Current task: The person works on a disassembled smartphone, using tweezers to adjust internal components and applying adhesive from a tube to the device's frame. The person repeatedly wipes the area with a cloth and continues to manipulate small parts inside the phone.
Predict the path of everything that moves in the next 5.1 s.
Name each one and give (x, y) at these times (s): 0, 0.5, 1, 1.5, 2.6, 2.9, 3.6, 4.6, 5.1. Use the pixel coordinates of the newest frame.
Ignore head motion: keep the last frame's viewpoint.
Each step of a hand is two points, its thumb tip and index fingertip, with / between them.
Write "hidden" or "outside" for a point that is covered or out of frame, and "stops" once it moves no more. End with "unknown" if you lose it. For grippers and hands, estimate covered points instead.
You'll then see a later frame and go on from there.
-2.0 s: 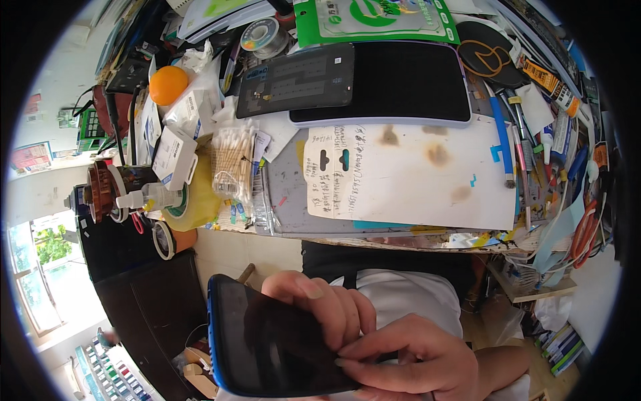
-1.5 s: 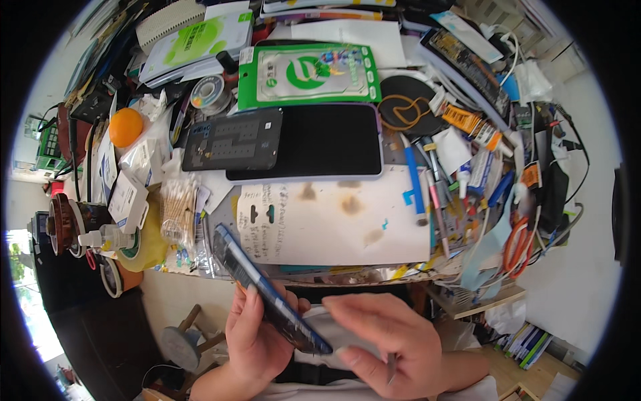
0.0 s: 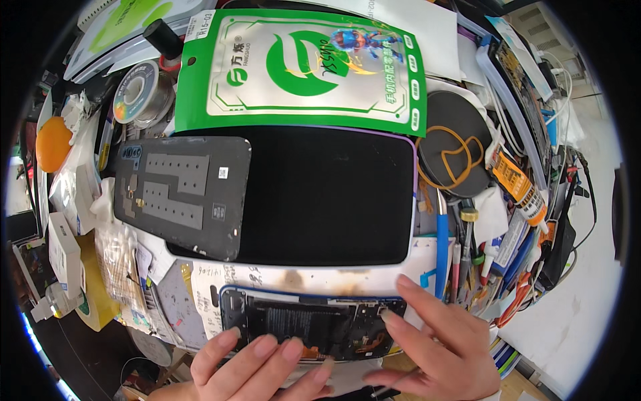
metal tweezers: hidden (436, 310) (430, 305) (427, 304) (429, 307) (430, 305) (430, 302) (559, 311) (472, 282)
left hand: (319, 391)/(322, 368) (335, 377)/(337, 339) (334, 375)/(338, 342) (335, 375)/(339, 341) (335, 373)/(338, 340) (336, 373)/(339, 340) (336, 374)/(339, 341) (320, 364)/(317, 334) (277, 396)/(281, 383)
right hand: (393, 360)/(400, 322) (454, 351)/(449, 314) (425, 344)/(436, 315) (420, 339)/(431, 311) (424, 351)/(429, 323) (421, 343)/(425, 315) (432, 340)/(430, 314) (557, 317)/(534, 304) (464, 312)/(477, 287)

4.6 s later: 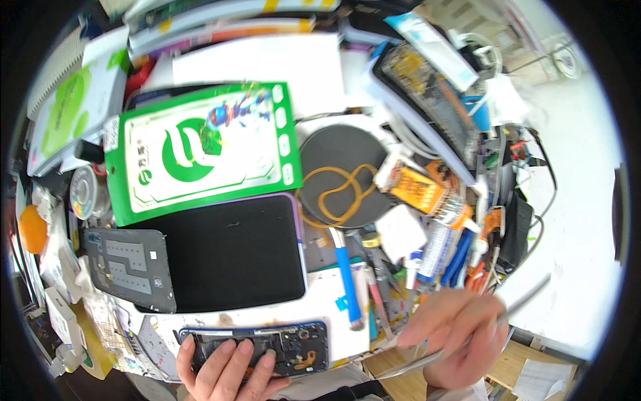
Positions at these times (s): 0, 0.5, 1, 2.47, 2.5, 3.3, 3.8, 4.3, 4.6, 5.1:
metal tweezers: (471, 339) (397, 295) (398, 296) (398, 296) (398, 296) (398, 296) (398, 296) (398, 296) (398, 296) hidden
white and blue glue tube: (414, 262) (414, 262) (413, 256) outside outside outside outside (337, 393) (343, 367) (317, 331)
white glue cap with pin: (411, 281) (411, 281) hidden hidden hidden outside outside hidden hidden hidden
left hand: (279, 382)/(268, 358) outside (199, 340)/(192, 330) outside outside outside outside outside outside outside/(260, 390)
right hand: (483, 334)/(454, 322) (407, 319)/(412, 297) (402, 265)/(417, 256) outside/(309, 393) outside/(308, 394) outside outside outside (377, 379)/(341, 352) (341, 341)/(332, 314)

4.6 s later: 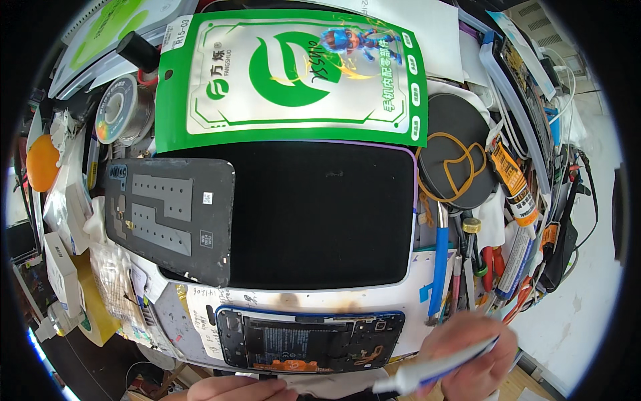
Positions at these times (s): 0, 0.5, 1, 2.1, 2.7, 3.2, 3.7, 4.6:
white and blue glue tube: (441, 365) (411, 326) (408, 323) outside (151, 370) (138, 371) (119, 367) (147, 375)
crumpled stained white tissue: (63, 128) (63, 128) (63, 128) (63, 128) (63, 128) (65, 134) (81, 332) (59, 295)
left hand: outside outside/(298, 384) outside/(300, 386) outside (140, 386)/(164, 376) (131, 384)/(156, 377) (114, 389)/(147, 381) (137, 396)/(171, 390)
right hand: (461, 379)/(419, 348) (422, 334)/(413, 302) (408, 326)/(402, 297) outside/(330, 397) (114, 220)/(105, 209) (68, 143)/(71, 122) (105, 361)/(88, 337) (83, 312)/(49, 302)

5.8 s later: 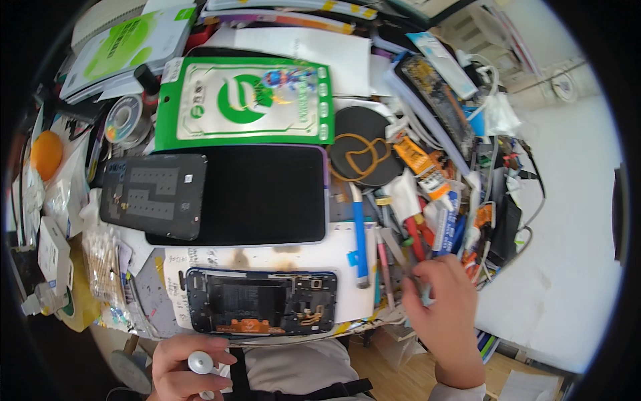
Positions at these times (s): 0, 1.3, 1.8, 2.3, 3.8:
blue-framed opened smartphone: (261, 302) (263, 299) (262, 295) (263, 295) (269, 286)
metal tweezers: (403, 261) (364, 287) (365, 291) (361, 279) (365, 275)
white and blue glue tube: (201, 365) (259, 314) (268, 298) (269, 296) (266, 301)
left hand: outside/(213, 375) (277, 337)/(247, 318) (284, 324)/(258, 302) (287, 326)/(263, 300) (281, 336)/(254, 303)
right hand: (414, 283)/(424, 272) (357, 306)/(379, 279) (358, 309)/(377, 284) (354, 301)/(374, 273) (341, 297)/(356, 268)

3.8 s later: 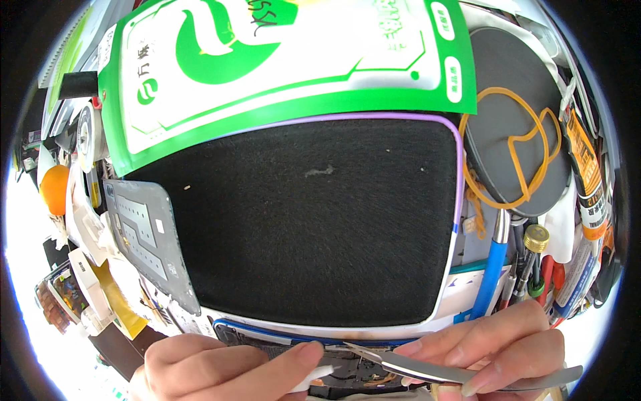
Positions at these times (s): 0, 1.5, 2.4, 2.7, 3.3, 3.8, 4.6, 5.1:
metal tweezers: (461, 377) (467, 350) (468, 373) (468, 372) (467, 370) (468, 373) stops
white and blue glue tube: (312, 377) (220, 380) (262, 362) stops
left hand: outside/(290, 393) (158, 371)/(165, 342) (200, 385)/(196, 327) (205, 380)/(208, 325) (208, 377)/(213, 326) (208, 376)/(213, 325) (206, 376)/(207, 330) (208, 379)/(206, 330)
right hand: (417, 387)/(450, 379) (440, 351)/(474, 339) (432, 377)/(470, 369) (432, 380)/(471, 370) (430, 375)/(458, 370) (436, 383)/(481, 369) (430, 384)/(470, 372) (432, 382)/(473, 369)

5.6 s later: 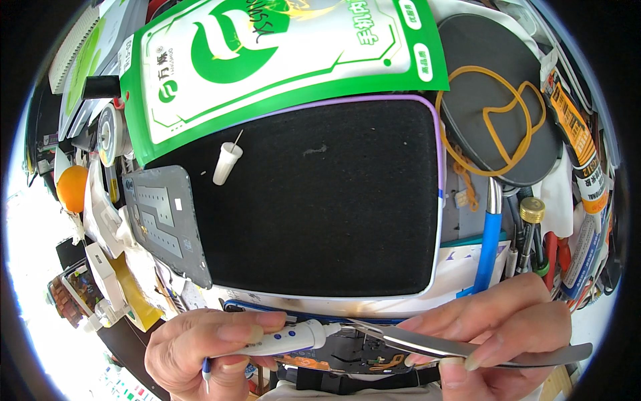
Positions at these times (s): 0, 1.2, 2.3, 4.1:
white and blue glue tube: (277, 340) (195, 350) (220, 350) hidden
left hand: (220, 360)/(220, 314) (166, 337)/(163, 314) (171, 330)/(176, 318) (311, 375)/(309, 381)

